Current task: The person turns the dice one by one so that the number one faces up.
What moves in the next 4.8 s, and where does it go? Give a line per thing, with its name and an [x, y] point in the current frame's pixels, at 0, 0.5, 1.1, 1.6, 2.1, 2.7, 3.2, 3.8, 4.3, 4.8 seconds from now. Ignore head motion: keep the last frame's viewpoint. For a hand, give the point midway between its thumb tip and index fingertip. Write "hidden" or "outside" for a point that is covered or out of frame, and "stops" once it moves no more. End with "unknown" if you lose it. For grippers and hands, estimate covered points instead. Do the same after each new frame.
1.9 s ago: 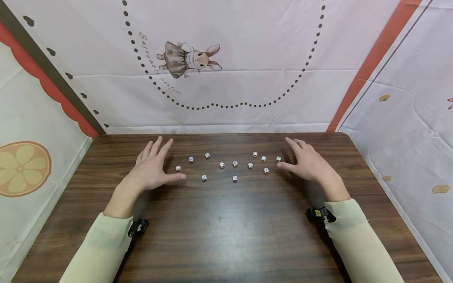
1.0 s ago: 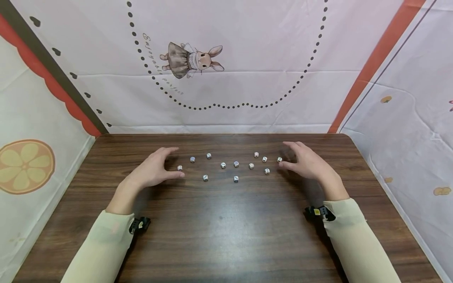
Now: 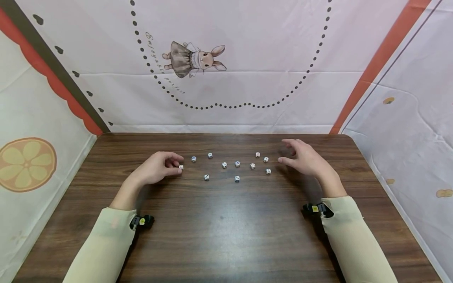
right hand: [279, 150] [278, 151] [279, 156] [277, 160] stops

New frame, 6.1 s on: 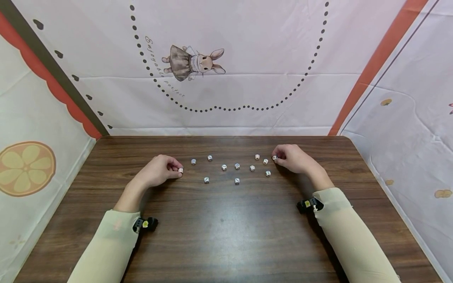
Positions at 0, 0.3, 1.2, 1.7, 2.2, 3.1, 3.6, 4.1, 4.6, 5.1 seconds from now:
right hand: [273, 159] [273, 157] [270, 154] [271, 154] [270, 158] [262, 163] stops

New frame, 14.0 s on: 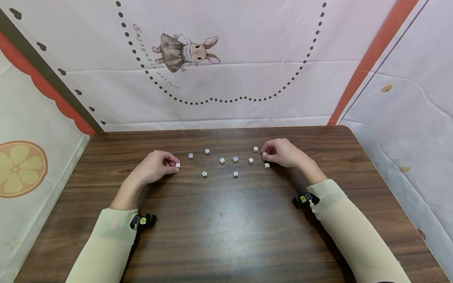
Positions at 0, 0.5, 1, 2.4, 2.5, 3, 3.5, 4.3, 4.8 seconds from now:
right hand: [261, 157] [262, 156] [264, 156] [262, 155] [262, 155] [263, 156] [267, 156] [268, 164] [264, 168]

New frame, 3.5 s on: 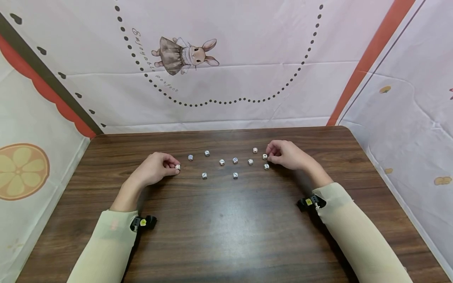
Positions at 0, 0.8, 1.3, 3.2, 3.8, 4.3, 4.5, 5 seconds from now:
right hand: [266, 157] [267, 165] [263, 169] stops

